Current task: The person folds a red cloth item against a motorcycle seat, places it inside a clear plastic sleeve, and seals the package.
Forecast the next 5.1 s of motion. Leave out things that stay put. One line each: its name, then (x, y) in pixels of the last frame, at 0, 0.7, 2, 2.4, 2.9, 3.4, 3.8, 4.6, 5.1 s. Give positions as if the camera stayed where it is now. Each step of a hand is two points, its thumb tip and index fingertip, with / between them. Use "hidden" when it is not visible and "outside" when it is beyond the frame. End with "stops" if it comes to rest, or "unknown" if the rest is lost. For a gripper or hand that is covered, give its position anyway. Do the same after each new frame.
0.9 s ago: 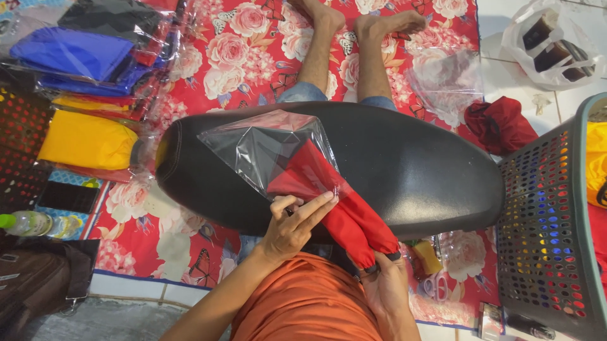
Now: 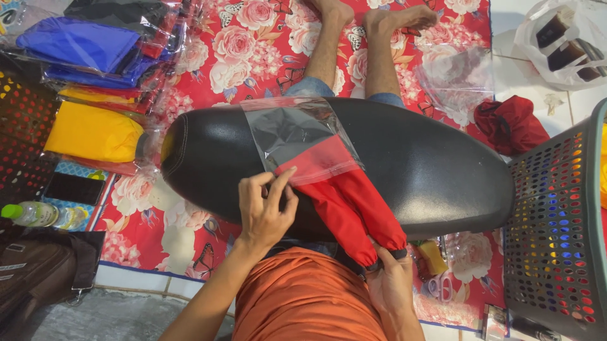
red cloth sleeve covers: (343, 197) (350, 193) (322, 192) (310, 178) (302, 166) (291, 152) (288, 151) (288, 150) (335, 184)
clear plastic sleeve: (299, 140) (297, 137) (282, 144) (280, 143) (278, 147) (280, 146) (275, 142) (282, 146) (331, 178)
left hand: (283, 183)/(292, 169) (276, 172)/(277, 167) (268, 192)/(268, 187) (271, 189)/(269, 191) (274, 193)/(267, 199) (278, 199)/(276, 202) (292, 201)/(294, 179) (324, 186)/(333, 172) (363, 238)/(376, 226)
right hand: (371, 241)/(374, 224) (379, 237)/(380, 223) (347, 226)/(348, 204) (334, 213)/(333, 194) (340, 190)/(335, 180) (330, 165)/(324, 165) (328, 173)/(322, 171) (330, 178)/(333, 184) (378, 230)/(377, 227)

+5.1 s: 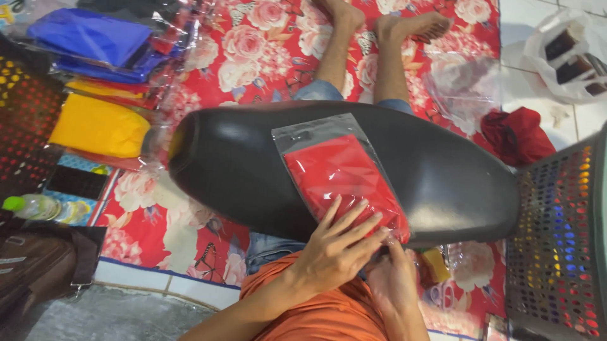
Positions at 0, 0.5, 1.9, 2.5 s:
red cloth sleeve covers: (344, 187) (338, 172) (328, 162) (328, 160)
clear plastic sleeve: (340, 180) (336, 171) (330, 168) (331, 168)
left hand: (374, 243)/(387, 231) (376, 240)/(393, 232) (325, 218)/(327, 215) (315, 223)/(314, 222)
right hand: (385, 234)/(384, 231) (374, 199)/(375, 206) (356, 210)/(352, 215) (375, 234)/(401, 240)

